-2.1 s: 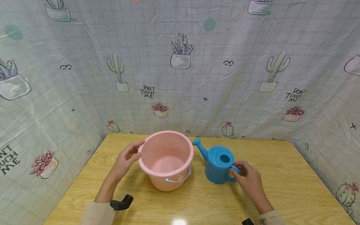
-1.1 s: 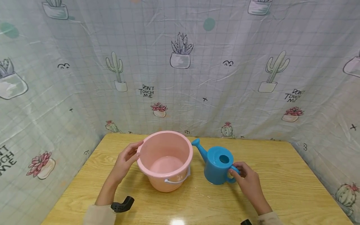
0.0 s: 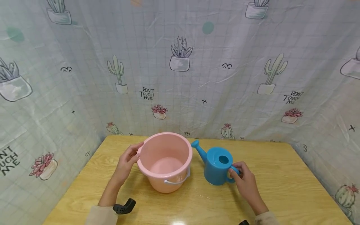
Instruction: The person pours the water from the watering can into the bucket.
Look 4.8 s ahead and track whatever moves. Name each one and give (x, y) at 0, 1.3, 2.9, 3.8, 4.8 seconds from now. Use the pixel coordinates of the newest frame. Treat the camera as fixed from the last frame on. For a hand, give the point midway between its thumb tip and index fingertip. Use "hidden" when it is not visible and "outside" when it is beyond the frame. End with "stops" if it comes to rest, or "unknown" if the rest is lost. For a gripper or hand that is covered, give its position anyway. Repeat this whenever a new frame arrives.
blue watering can: (218, 166) (219, 167) (225, 164) (228, 164) (225, 164)
right hand: (230, 169) (231, 168) (241, 162) stops

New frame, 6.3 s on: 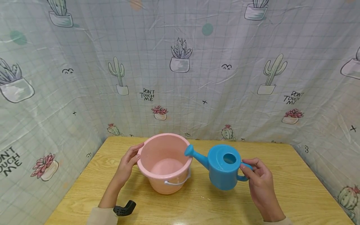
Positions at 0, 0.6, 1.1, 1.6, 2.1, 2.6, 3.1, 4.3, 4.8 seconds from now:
right hand: (241, 163) (239, 163) (240, 164) (240, 161) (240, 158) (239, 155) stops

